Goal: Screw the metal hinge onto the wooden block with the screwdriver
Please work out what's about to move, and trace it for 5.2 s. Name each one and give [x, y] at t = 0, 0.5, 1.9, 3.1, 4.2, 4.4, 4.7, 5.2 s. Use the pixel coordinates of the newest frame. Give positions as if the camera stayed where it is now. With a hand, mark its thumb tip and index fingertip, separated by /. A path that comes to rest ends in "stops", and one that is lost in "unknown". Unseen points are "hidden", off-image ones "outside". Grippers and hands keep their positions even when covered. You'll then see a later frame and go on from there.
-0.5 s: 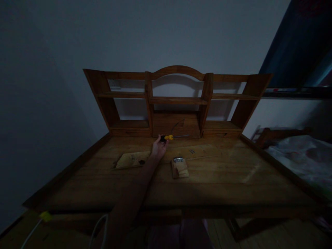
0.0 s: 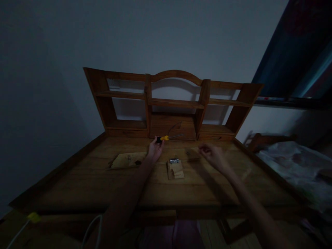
yellow and black screwdriver: [164, 138] [164, 138] [163, 138] [164, 138] [165, 138] [165, 138] [178, 144] [194, 150]

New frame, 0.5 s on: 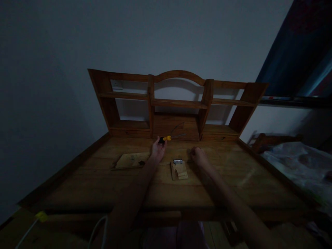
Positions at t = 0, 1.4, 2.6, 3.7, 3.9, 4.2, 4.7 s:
yellow and black screwdriver: [167, 138] [166, 138] [167, 138] [168, 139] [168, 139] [181, 144] [197, 151]

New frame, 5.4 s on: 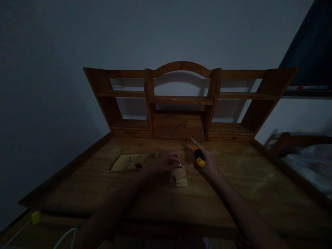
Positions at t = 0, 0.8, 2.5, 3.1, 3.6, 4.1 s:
yellow and black screwdriver: [198, 155] [197, 158] [189, 159] stops
small wooden block: [178, 177] [181, 177] [181, 161] stops
metal hinge: [178, 165] hidden [181, 149] stops
left hand: [182, 167]/[185, 166] [184, 167]/[184, 166] [176, 152]/[176, 157] stops
right hand: [194, 154]/[194, 140] [193, 157]/[190, 147] [178, 165]/[186, 153] stops

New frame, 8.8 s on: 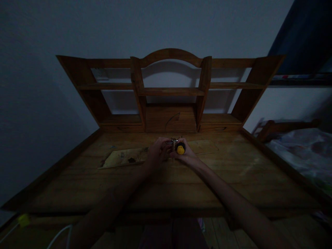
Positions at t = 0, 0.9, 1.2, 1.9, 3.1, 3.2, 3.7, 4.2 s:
yellow and black screwdriver: [181, 149] [181, 148] [182, 147] [190, 138] [182, 145] [181, 145] [179, 148] [179, 148]
small wooden block: [174, 151] [175, 152] [175, 151] [182, 142] [176, 147] [175, 147] [173, 150] [174, 150]
metal hinge: [173, 141] [174, 141] [173, 141] [181, 134] [173, 141] stops
right hand: [171, 156]/[178, 144] [171, 155]/[178, 144] [173, 152]/[179, 144] [182, 140]/[182, 138] [176, 150]/[180, 142] [175, 151]/[179, 143] [172, 155]/[178, 144] [172, 155]/[179, 144]

